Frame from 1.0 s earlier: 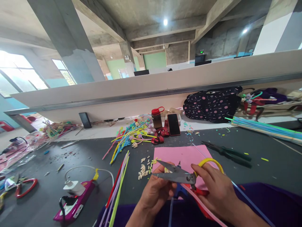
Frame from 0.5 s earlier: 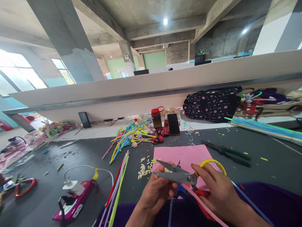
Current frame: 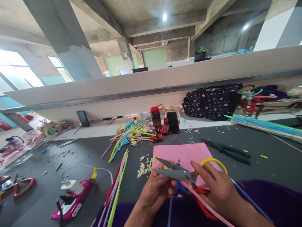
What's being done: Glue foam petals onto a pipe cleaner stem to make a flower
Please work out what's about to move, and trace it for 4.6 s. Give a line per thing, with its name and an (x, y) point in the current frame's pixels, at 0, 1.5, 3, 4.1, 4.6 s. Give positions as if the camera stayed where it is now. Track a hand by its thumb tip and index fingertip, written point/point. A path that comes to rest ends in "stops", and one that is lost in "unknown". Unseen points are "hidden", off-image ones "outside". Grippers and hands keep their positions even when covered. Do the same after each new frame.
pink pipe cleaner stem with cream flower head: (198, 197) (202, 196) (203, 193) (202, 190) (208, 192)
left hand: (168, 175)/(173, 168) (169, 174)/(173, 168) (168, 167)/(170, 162) (165, 167)/(163, 156) (165, 166)/(163, 159)
right hand: (197, 186)/(193, 164) (192, 188)/(190, 165) (193, 187)/(190, 165) (193, 192)/(186, 170) (192, 190)/(188, 167)

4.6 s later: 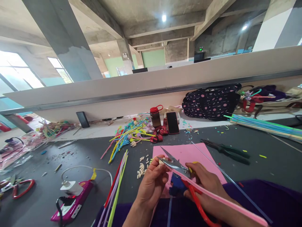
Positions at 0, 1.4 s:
scissors with red and yellow handles: (189, 175) (199, 175)
pink pipe cleaner stem with cream flower head: (207, 192) (131, 167)
left hand: (164, 166)/(162, 159) (164, 167)/(168, 166)

